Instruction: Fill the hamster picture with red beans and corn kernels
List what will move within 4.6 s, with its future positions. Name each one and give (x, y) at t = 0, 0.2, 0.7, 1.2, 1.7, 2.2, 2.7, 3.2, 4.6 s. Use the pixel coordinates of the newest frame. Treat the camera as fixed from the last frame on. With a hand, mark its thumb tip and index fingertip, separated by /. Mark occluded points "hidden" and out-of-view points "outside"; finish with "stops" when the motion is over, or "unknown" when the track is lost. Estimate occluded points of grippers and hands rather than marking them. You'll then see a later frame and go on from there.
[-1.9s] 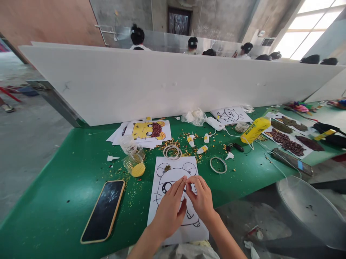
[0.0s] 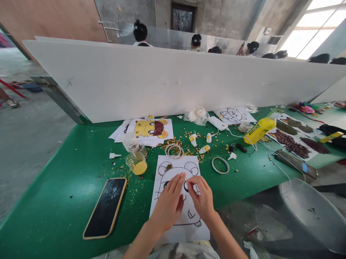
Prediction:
small white strip of double-sided tape: (185, 179) (185, 179) (181, 177) (178, 175) (171, 159) (171, 160) (177, 157) (176, 158) hidden
left hand: (179, 195)/(187, 175) (180, 196)/(187, 176) (174, 195)/(183, 178) (174, 191)/(180, 175) (170, 174)/(174, 160) (167, 174)/(170, 157) (169, 170)/(174, 157) (162, 171)/(172, 155) (167, 171)/(177, 162)
right hand: (190, 184)/(186, 183) (189, 183)/(185, 181) (184, 180)/(182, 182) (181, 177)/(177, 177) (171, 160)/(169, 162) (173, 161)/(171, 162) (179, 156)/(180, 158) (178, 158)/(176, 157) (188, 136)/(191, 135)

